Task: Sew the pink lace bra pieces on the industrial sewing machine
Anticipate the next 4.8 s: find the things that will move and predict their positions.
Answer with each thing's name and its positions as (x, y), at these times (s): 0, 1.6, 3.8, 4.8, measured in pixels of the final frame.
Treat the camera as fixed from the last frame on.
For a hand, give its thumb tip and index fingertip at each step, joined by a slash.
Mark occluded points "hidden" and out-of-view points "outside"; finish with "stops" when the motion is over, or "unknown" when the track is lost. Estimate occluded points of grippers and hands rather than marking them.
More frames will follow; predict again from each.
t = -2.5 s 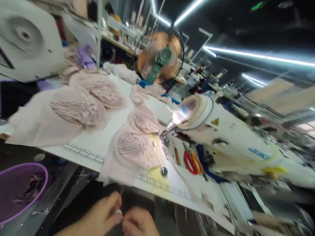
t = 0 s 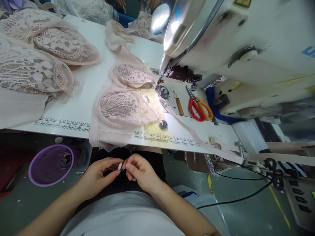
small thread bobbin: (120, 167) (138, 163) hidden hidden
metal bobbin case: (163, 125) (163, 125) (115, 169) (111, 163)
left hand: (119, 170)/(125, 164) (140, 166)/(136, 158) (115, 167)/(117, 161) (111, 160)/(112, 158)
right hand: (123, 164)/(127, 167) (140, 164)/(140, 164) (123, 165)/(119, 172) (127, 175)/(126, 181)

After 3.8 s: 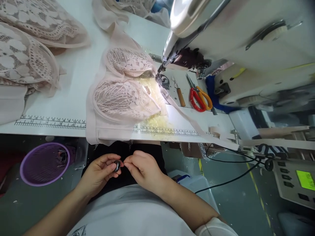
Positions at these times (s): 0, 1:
metal bobbin case: (117, 166) (113, 161)
left hand: (119, 165)/(119, 158) (114, 159)/(114, 155)
right hand: (127, 163)/(123, 169) (131, 171)/(131, 177)

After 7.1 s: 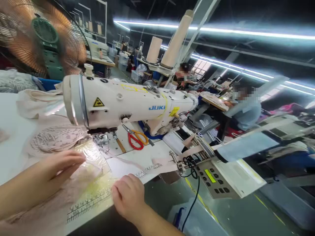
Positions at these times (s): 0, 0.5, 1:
pink lace bra piece: (52, 149) (44, 170) (44, 169)

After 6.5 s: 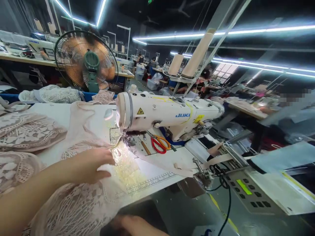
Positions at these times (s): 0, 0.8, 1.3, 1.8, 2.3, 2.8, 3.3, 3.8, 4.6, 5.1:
pink lace bra piece: (79, 180) (99, 162) (99, 162) (100, 160) (99, 156) (99, 153) (108, 148) (107, 144) (110, 137) (110, 137)
left hand: (107, 170)/(110, 168) (106, 151)/(116, 145) unknown
right hand: outside/(107, 231) (130, 170)/(124, 161) (132, 170)/(125, 160) (134, 164)/(127, 158) (134, 160)/(128, 158) (135, 157)/(133, 158) (140, 165)/(133, 162) (135, 163)/(127, 150) (135, 168)/(128, 160) (142, 178)/(140, 179)

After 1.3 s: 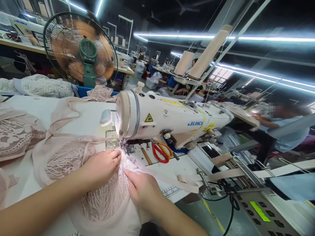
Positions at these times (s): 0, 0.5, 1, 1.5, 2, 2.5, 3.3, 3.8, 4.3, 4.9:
pink lace bra piece: (91, 174) (92, 173) (90, 167) (92, 163) (102, 156) (102, 151) (105, 143) (106, 142) (105, 137) (102, 130)
right hand: (130, 184)/(123, 171) (134, 177)/(125, 168) (133, 172)/(127, 168) (135, 169)/(132, 168) (141, 178)/(132, 174) (135, 175)/(125, 158) (135, 181)/(126, 171) (143, 197)/(140, 197) (140, 192)/(141, 193) (133, 177)/(133, 176)

